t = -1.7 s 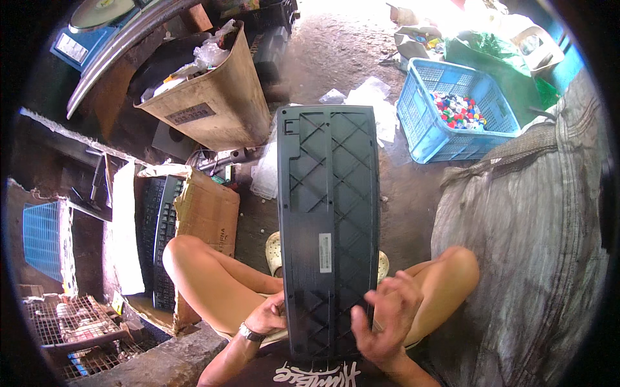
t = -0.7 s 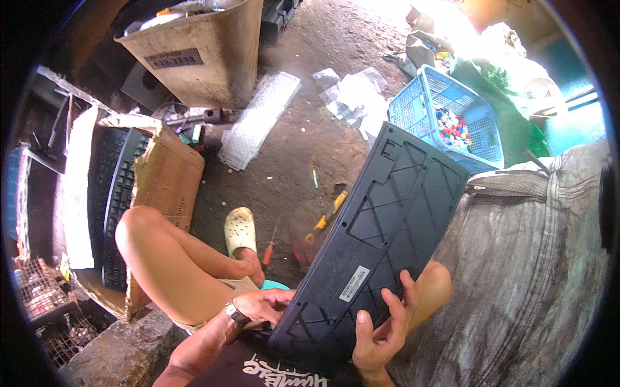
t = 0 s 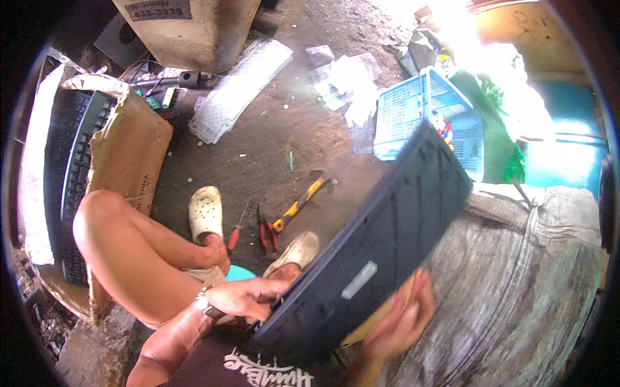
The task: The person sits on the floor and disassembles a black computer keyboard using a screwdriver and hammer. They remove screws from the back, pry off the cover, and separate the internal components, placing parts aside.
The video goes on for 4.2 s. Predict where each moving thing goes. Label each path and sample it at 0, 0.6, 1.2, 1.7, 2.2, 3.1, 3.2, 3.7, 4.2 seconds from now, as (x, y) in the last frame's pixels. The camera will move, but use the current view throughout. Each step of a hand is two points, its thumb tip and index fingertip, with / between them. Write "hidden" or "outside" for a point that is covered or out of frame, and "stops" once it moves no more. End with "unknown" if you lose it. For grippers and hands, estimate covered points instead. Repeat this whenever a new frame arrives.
black keyboard back casing: (373, 252) (198, 208) (293, 239) (321, 279) (322, 287) (325, 295) (324, 294) (323, 292) (324, 288)
red-handled screwdriver: (235, 234) (235, 234) (503, 213) (462, 315) (446, 324) (439, 317) (448, 299) (468, 324) (487, 335)
left hand: (271, 325)/(300, 296) (164, 308)/(166, 258) (200, 309)/(226, 252) (234, 298)/(272, 254) (246, 302)/(284, 261) (251, 314)/(291, 270) (252, 314)/(290, 270) (243, 309)/(283, 269) (239, 308)/(280, 265)
right hand: (409, 301)/(422, 282) (245, 233)/(251, 232) (462, 216)/(465, 206) (456, 310)/(473, 298) (448, 305)/(462, 296) (446, 278)/(462, 248) (450, 273)/(467, 242) (456, 272)/(471, 241) (457, 279)/(468, 252)

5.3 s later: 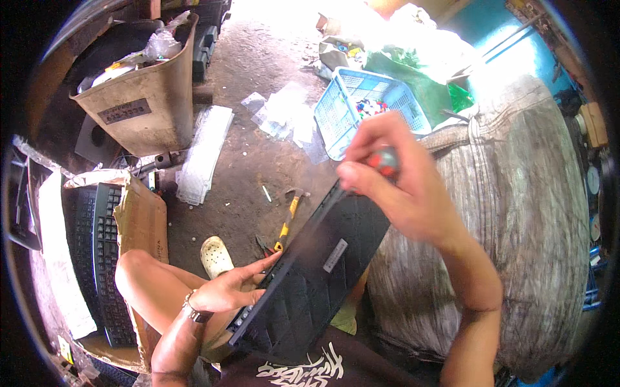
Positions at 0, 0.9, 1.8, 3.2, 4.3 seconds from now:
black keyboard back casing: (315, 266) (384, 282) (337, 209) (233, 188) (213, 191)
black keyboard top half with keys: (281, 266) (317, 243) (103, 259) (115, 374) (115, 374)
red-handled screwdriver: (373, 166) hidden hidden (385, 187) (372, 169)
white rubber key membrane: hidden (384, 269) (339, 205) (230, 186) (265, 129)
clear printed circuit sheet: hidden (309, 355) hidden hidden (216, 196)
small metal strip: hidden (337, 372) (346, 237) (294, 243) (276, 240)
left hand: (268, 299)/(279, 254) (276, 282)/(281, 263) (108, 324)/(93, 306) (225, 214)/(220, 196) (207, 215)/(213, 207)
right hand: (350, 184)/(352, 157) (425, 295)/(422, 285) (408, 204)/(401, 196) (357, 175)/(357, 169) (346, 151)/(350, 150)

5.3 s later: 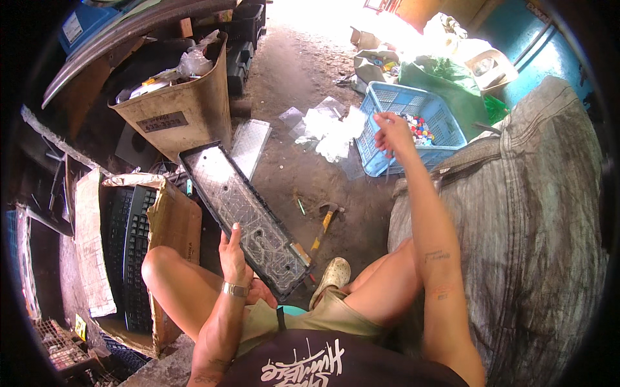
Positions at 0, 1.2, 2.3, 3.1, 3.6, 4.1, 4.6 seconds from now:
black keyboard back casing: (247, 218) (248, 267) (242, 274) (239, 272) (232, 271) (234, 276) (238, 273)
red-handled screwdriver: hidden (437, 232) (347, 221) (320, 210) (298, 223) (306, 216) (307, 238)
clear printed circuit sheet: (247, 218) (248, 267) (243, 276) (240, 274) (233, 273) (234, 278) (239, 275)
small metal strip: (296, 255) (325, 218) hidden hidden hidden hidden hidden
left hand: (235, 224)/(234, 220) (268, 275)/(287, 258) (302, 227)/(312, 214) (294, 229)/(306, 216) (290, 229)/(300, 216) (299, 229)/(309, 218) (299, 228)/(304, 215)
right hand: (374, 118)/(373, 118) (517, 259)/(489, 232) (296, 214)/(319, 220) (291, 219)/(321, 191) (312, 223)/(319, 210) (310, 254)/(309, 235) (324, 235)/(321, 215)

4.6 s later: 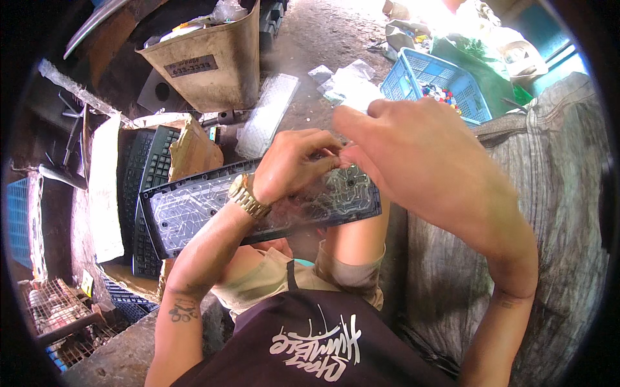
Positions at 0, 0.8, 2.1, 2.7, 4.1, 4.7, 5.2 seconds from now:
black keyboard back casing: (262, 205) (265, 202) (264, 204) (266, 205) (274, 202) (270, 203) (269, 205)
red-handled screwdriver: (347, 153) (391, 142) hidden (381, 146) (401, 135) (403, 126) (393, 135)
clear printed circuit sheet: (262, 207) (269, 204) (265, 205) (267, 207) (278, 204) (273, 205) (272, 207)
left hand: (330, 162)/(337, 149) (332, 168)/(359, 151) (342, 162)/(358, 150) (344, 166)/(355, 153) (367, 157)/(374, 146) (372, 155)/(378, 143) (370, 158)/(374, 145)
right hand: (364, 152)/(363, 130) (389, 150)/(399, 134) (380, 154)/(388, 134) (380, 159)/(383, 141) (404, 139)/(410, 132) (403, 140)/(410, 125) (402, 154)/(414, 136)

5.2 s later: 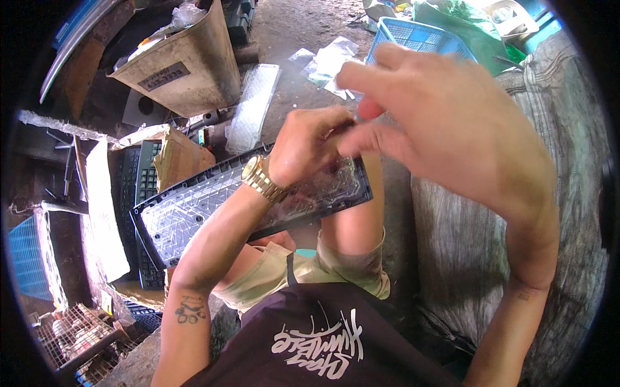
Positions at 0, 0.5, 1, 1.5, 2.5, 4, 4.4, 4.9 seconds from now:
black keyboard back casing: (252, 203) (247, 194) (224, 212) (230, 200) (247, 194) (247, 201) stops
red-handled screwdriver: (366, 109) (201, 26) (253, 100) (248, 165) (142, 247) (197, 164) (162, 165) (159, 162)
clear printed circuit sheet: (254, 205) (249, 196) (223, 214) (229, 202) (222, 210) (273, 177) (260, 173) (251, 165)
left hand: (350, 138)/(353, 124) (243, 46)/(253, 48) (268, 139)/(266, 129) (267, 190)/(273, 186) (156, 247)/(161, 245) (233, 182)/(241, 166) (214, 164)/(221, 175) (209, 153)/(227, 160)
right hand: (370, 132)/(381, 107) (348, 155)/(339, 139) (352, 146)/(343, 138) (326, 77)/(330, 72) (263, 184)/(256, 170) (322, 188)/(320, 179) (336, 200)/(333, 188) (336, 115)/(335, 114)

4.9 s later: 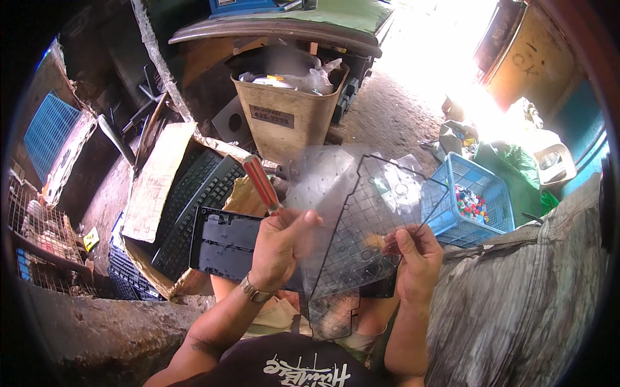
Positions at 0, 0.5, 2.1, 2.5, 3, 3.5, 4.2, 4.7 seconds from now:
red-handled screwdriver: (265, 192) (204, 149) (171, 159) (180, 148) (312, 132) (329, 164) (329, 202) (331, 192)
clear printed circuit sheet: (334, 237) (291, 214) (230, 129) (260, 147) (329, 171) (308, 190) (320, 184) (332, 178)
clear plastic spacer sheet: (320, 193) (415, 312) (341, 153) (430, 216) (421, 203) (407, 235) (407, 200) (406, 215)
left hand: (309, 212)/(315, 223) (239, 152)/(248, 155) (209, 135)/(214, 138) (219, 132)/(223, 131) (323, 157)/(315, 162) (327, 172)/(321, 170) (320, 204)/(321, 196) (323, 192)/(319, 191)
right hand: (401, 231)/(399, 229) (497, 327)/(498, 324) (538, 229)/(547, 222) (458, 196)/(461, 188) (413, 206)/(420, 201) (423, 246)/(430, 239) (417, 186)/(421, 177) (370, 226)/(368, 217)

